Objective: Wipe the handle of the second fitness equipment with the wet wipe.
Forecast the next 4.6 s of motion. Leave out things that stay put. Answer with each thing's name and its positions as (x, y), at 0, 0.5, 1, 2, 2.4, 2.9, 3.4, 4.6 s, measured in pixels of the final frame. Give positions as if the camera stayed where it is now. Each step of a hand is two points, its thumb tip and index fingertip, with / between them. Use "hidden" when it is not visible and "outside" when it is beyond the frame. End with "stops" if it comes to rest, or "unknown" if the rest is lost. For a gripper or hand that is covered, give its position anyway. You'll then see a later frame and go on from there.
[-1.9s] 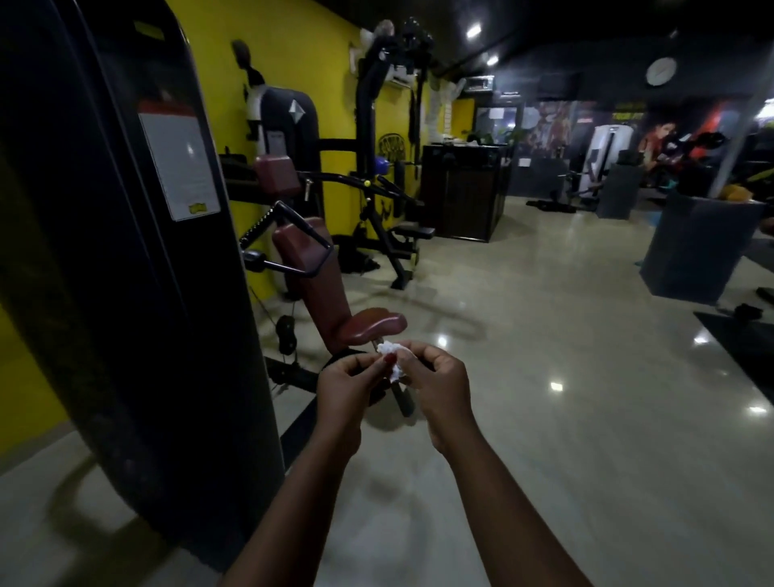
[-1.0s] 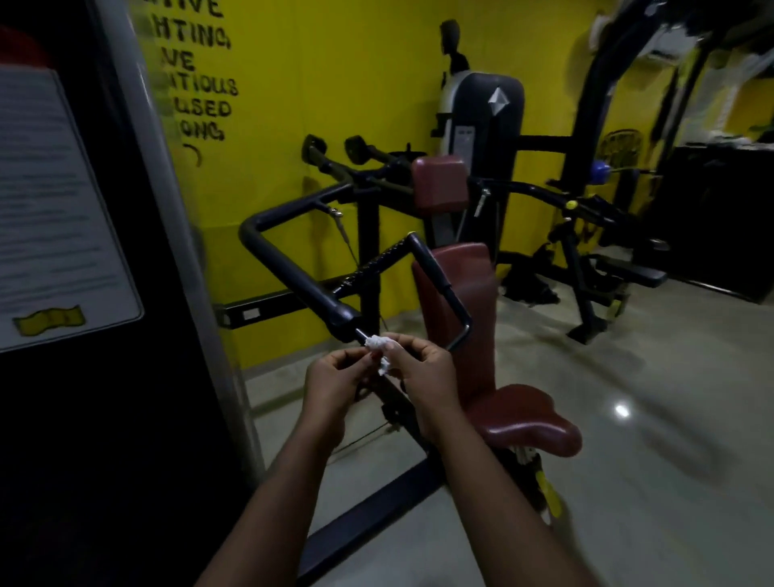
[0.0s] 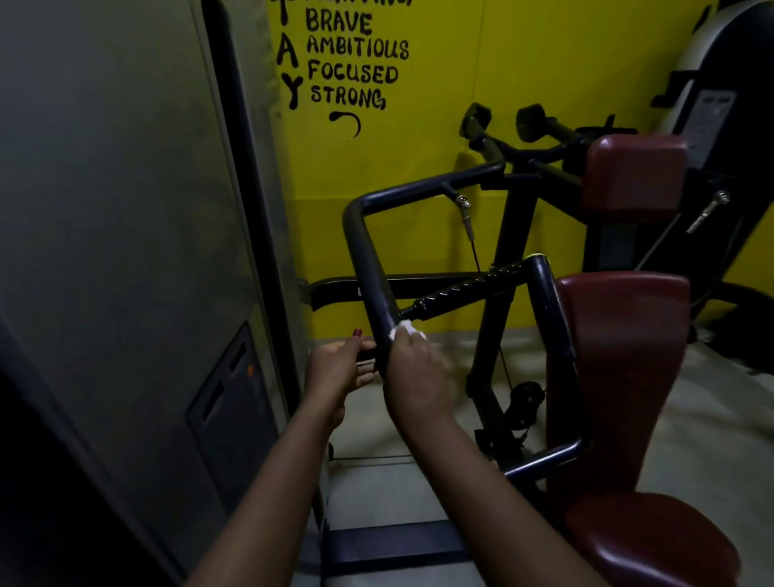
white wet wipe: (406, 330) (422, 349) (409, 352) (382, 359) (398, 402) (413, 383) (373, 296) (423, 340)
left hand: (363, 336)/(376, 347) (385, 349)/(374, 349) (383, 347)/(376, 352) (341, 332)/(361, 354) (399, 342)/(386, 359) (399, 341)/(385, 356) (378, 360)/(392, 355) (383, 347)/(386, 352)
right hand: (401, 364)/(408, 329) (426, 359)/(405, 354) (427, 376)/(416, 378) (381, 409)/(377, 401) (421, 393)/(397, 390) (413, 378)/(412, 371) (384, 322)/(373, 286) (422, 337)/(416, 347)

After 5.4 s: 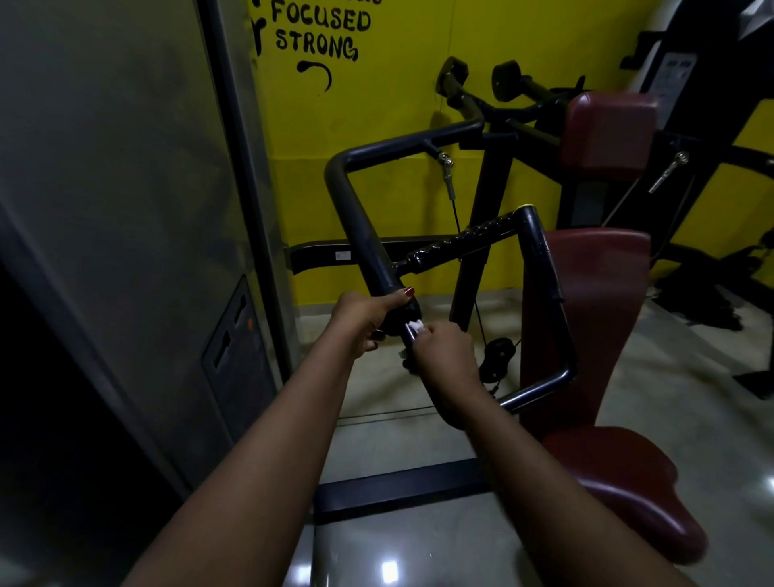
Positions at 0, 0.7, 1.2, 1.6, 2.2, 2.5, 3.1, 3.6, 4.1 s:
white wet wipe: (416, 328) (411, 331) (420, 338) (416, 331) (409, 321) (414, 331) (425, 354) (425, 371) (434, 382)
left hand: (413, 290)/(393, 305) (414, 292)/(397, 303) (416, 297)/(401, 307) (417, 295)/(402, 307) (415, 292)/(405, 306) (414, 293)/(402, 312) (424, 331)/(413, 339) (423, 330)/(418, 345) (427, 338)/(425, 355)
right hand: (419, 341)/(407, 338) (410, 392)/(411, 350) (421, 342)/(426, 339) (424, 350)/(423, 353) (411, 330)/(417, 323) (428, 357)/(431, 350) (428, 353)/(443, 353) (436, 393)/(445, 373) (445, 398)/(452, 392)

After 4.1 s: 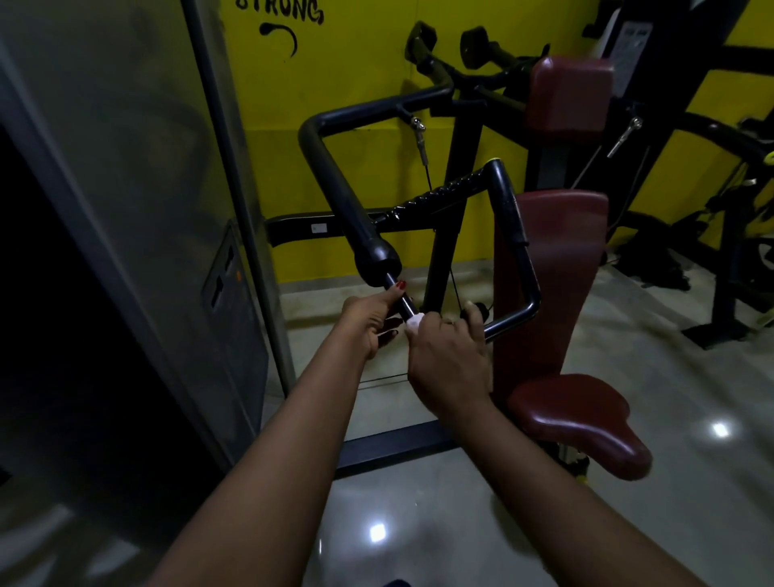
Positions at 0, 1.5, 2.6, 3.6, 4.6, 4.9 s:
white wet wipe: (415, 322) (441, 348) (464, 343) (474, 336) (485, 320) (466, 335)
left hand: (407, 284)/(405, 301) (408, 294)/(414, 291) (432, 338)/(436, 325) (436, 339)/(440, 333) stops
right hand: (425, 334)/(431, 331) (468, 351)/(455, 327) (465, 354)/(469, 343) (481, 321)/(484, 320) (498, 319)/(490, 310) (496, 348)/(468, 327)

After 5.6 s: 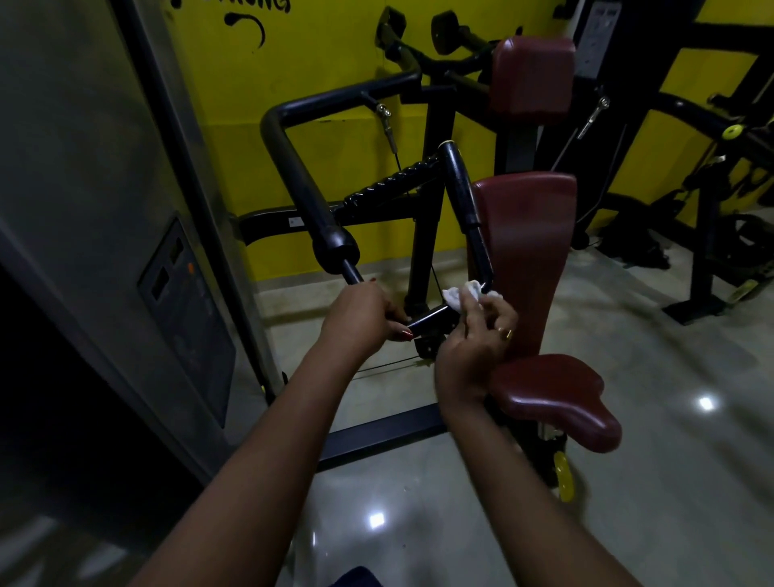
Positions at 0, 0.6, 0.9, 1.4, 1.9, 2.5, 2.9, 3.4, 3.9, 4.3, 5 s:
white wet wipe: (466, 294) (420, 307) (465, 300) (459, 294) (451, 298) (482, 284) (483, 263) (488, 263) (487, 262) (477, 254) (474, 246)
left hand: (408, 330)/(404, 315) (406, 329)/(399, 318) (409, 327)/(408, 314) (410, 327)/(424, 305) (416, 329)/(419, 312) (458, 326)/(423, 304) (472, 279)/(454, 329) (468, 285)/(438, 324) (472, 281)/(433, 326) (440, 282)/(436, 317) (431, 287)/(429, 321)
right hand: (464, 321)/(464, 291) (422, 332)/(423, 305) (457, 314)/(464, 292) (456, 315)/(463, 295) (455, 312)/(442, 295) (492, 305)/(483, 275) (492, 292)/(480, 260) (486, 272)/(478, 260) (494, 273)/(488, 251) (478, 282)/(471, 255) (480, 245)/(462, 248)

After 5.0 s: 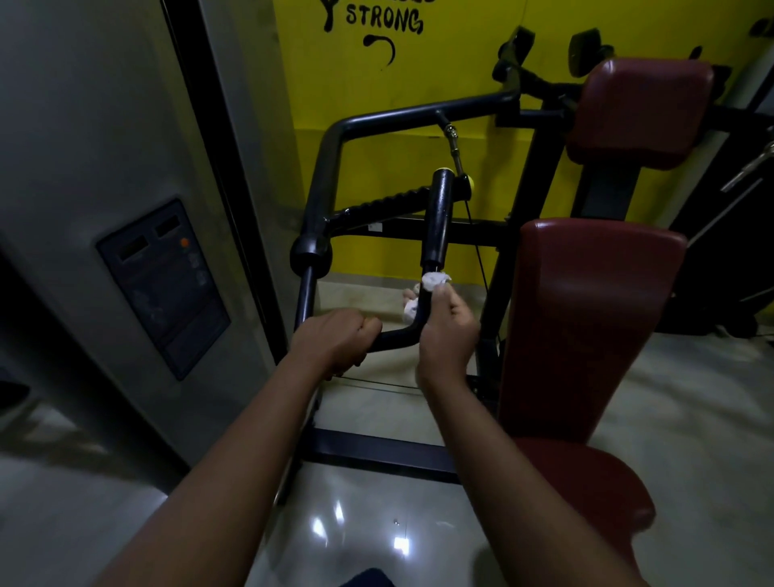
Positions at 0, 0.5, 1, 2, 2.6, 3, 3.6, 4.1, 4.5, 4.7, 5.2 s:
white wet wipe: (431, 286) (443, 299) (438, 257) (423, 246) (446, 218) (443, 264) (446, 205) (437, 197) (429, 200) (432, 203) (438, 211)
left hand: (371, 316)/(356, 350) (371, 315)/(356, 346) (407, 288)/(408, 301) (412, 273)/(409, 255) (420, 268)/(411, 224) (412, 271)/(394, 234) (416, 265)/(416, 235) (423, 263)/(429, 263) (413, 276)/(423, 275) (404, 278)/(416, 280) (419, 261)/(422, 242)
right hand: (437, 287)/(418, 284) (437, 304)/(434, 294) (433, 268)/(440, 249) (427, 247)/(424, 230) (437, 243)/(444, 218) (450, 236)/(449, 221) (458, 236)/(460, 195) (437, 229)/(419, 209) (408, 241)/(416, 250) (402, 267)/(404, 269) (435, 243)/(434, 216)

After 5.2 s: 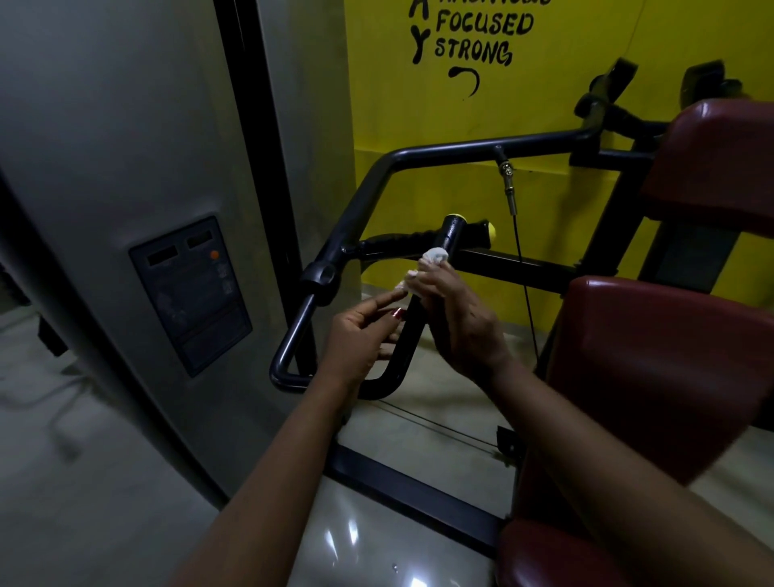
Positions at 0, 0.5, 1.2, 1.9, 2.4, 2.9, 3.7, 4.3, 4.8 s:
white wet wipe: (429, 261) (431, 270) (457, 260) (451, 241) (435, 241) (430, 213) (458, 266) (428, 285) (420, 348)
left hand: (402, 310)/(410, 291) (416, 288)/(420, 279) (416, 288)/(419, 279) (413, 293)/(419, 285) (414, 293)/(420, 281) (412, 293)/(420, 280) (414, 290)/(421, 280) stops
right hand: (422, 294)/(424, 267) (445, 279)/(453, 256) (438, 263)/(420, 265) (457, 248)/(462, 236) (444, 253)/(440, 233) (455, 208)/(444, 209) (441, 267)/(429, 276) (436, 299)/(448, 282) (425, 302)/(407, 308)

